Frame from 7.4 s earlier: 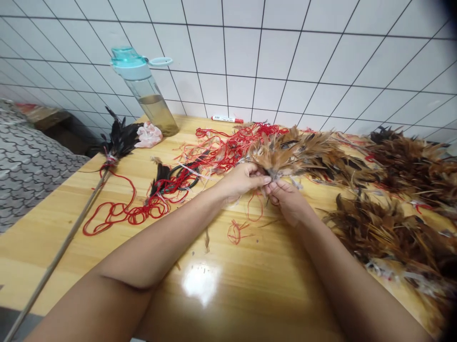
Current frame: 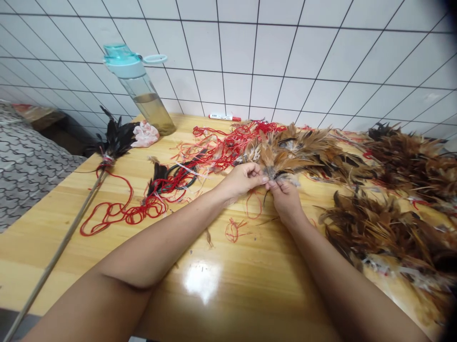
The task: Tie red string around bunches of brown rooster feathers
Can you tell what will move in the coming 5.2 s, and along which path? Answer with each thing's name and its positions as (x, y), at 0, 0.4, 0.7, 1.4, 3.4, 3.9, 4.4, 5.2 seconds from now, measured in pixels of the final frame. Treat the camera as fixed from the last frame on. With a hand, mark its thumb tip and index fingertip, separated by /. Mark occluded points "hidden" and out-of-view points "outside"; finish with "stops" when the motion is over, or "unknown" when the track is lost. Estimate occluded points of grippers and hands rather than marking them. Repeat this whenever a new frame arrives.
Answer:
bunch of brown rooster feathers: (274, 162) (275, 162) (276, 165) (270, 160) (278, 161) (278, 156) (285, 156) (291, 151)
left hand: (274, 179)/(263, 179) (274, 180)/(267, 185) (273, 184)/(262, 186) (273, 179)/(263, 180) (277, 180)/(269, 181) (279, 179)/(264, 179) (268, 170)/(269, 167) (254, 166)/(258, 164)

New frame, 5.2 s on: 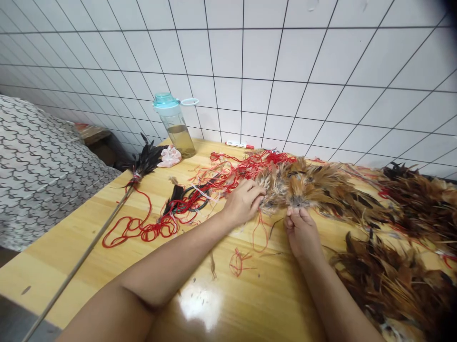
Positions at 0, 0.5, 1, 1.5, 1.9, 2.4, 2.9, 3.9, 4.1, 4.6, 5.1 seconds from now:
bunch of brown rooster feathers: (298, 188) (298, 189) (295, 191) (285, 193) (284, 193) (288, 193) (289, 193) (288, 192) (287, 194) (283, 198) (278, 195)
left hand: (262, 198)/(266, 196) (263, 208)/(258, 207) (271, 202)/(265, 202) (280, 213)/(272, 211) (277, 211)/(273, 212) (283, 223)/(278, 217) (272, 210)/(273, 212) (271, 205)/(274, 200) (274, 212)/(273, 217) (284, 220)/(276, 220) (281, 212)/(271, 215)
right hand: (291, 206)/(291, 215) (290, 206)/(291, 214) (289, 206)/(288, 216) (280, 210)/(279, 220) (278, 210)/(281, 221) unknown

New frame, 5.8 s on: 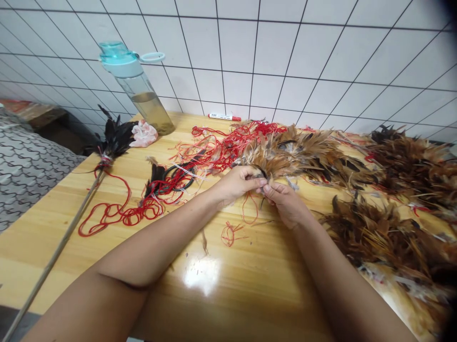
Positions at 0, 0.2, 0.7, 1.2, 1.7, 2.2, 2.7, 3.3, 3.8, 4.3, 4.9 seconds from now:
bunch of brown rooster feathers: (268, 164) (269, 165) (258, 160) (268, 180) (264, 169) (259, 167) (263, 167) (265, 168) (270, 167) (273, 162) (277, 158)
left hand: (273, 182)/(262, 188) (273, 184)/(265, 188) (271, 178)/(267, 177) (261, 188)/(263, 191) (259, 184)/(257, 186) (262, 187)/(259, 186) (265, 188)/(266, 183) (262, 186)/(268, 178) (269, 187)/(274, 181) (274, 184)/(271, 177) (277, 186)/(270, 175)
right hand: (263, 186)/(260, 193) (262, 187)/(263, 195) (267, 181)/(267, 187) unknown

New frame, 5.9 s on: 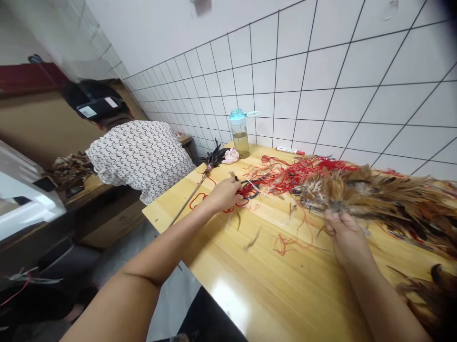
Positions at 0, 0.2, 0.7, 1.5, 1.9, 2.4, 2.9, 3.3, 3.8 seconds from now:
bunch of brown rooster feathers: (337, 193) (336, 194) (324, 195) stops
long red string: (201, 200) (201, 200) (201, 200) (209, 200) (193, 177) (170, 154) (205, 192) (217, 195) (217, 195)
tangled red string: (246, 189) (244, 189) (246, 170) (248, 187) (248, 187) (248, 187) (248, 187) (242, 186) (225, 148)
left hand: (241, 195)/(241, 193) (237, 189)/(238, 192) (238, 162)/(236, 162) (212, 193)/(212, 194) (180, 138)/(175, 142) (150, 112)/(146, 112) (206, 178)/(207, 177) (233, 181)/(231, 183) (204, 123)/(200, 128)
right hand: (326, 212)/(330, 220) (324, 214)/(330, 222) (315, 217)/(319, 218) (311, 219)/(316, 223) (313, 217)/(316, 222) stops

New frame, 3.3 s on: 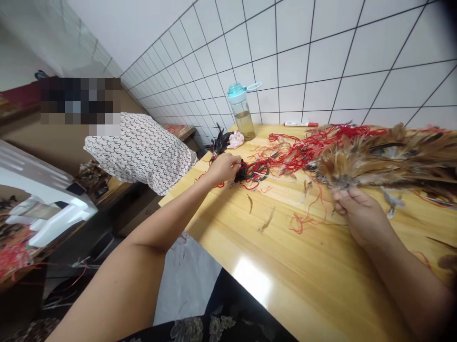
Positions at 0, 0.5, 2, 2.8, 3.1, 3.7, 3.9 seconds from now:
tangled red string: (250, 168) (226, 128) (255, 157) (263, 162) (263, 162) (263, 162) hidden
short pale pink string: hidden hidden hidden hidden (268, 178) (275, 164) (288, 167)
left hand: (240, 164)/(238, 167) (198, 102)/(195, 109) (247, 158)/(243, 160) (248, 165)/(248, 164) (263, 183)/(266, 184) (271, 167)/(265, 167) (286, 173)/(281, 174)
right hand: (332, 190)/(335, 198) (334, 189)/(336, 197) (330, 189)/(332, 196) (332, 191)/(334, 194) (331, 193)/(334, 196) (333, 189)/(332, 191) (333, 190)/(333, 189)

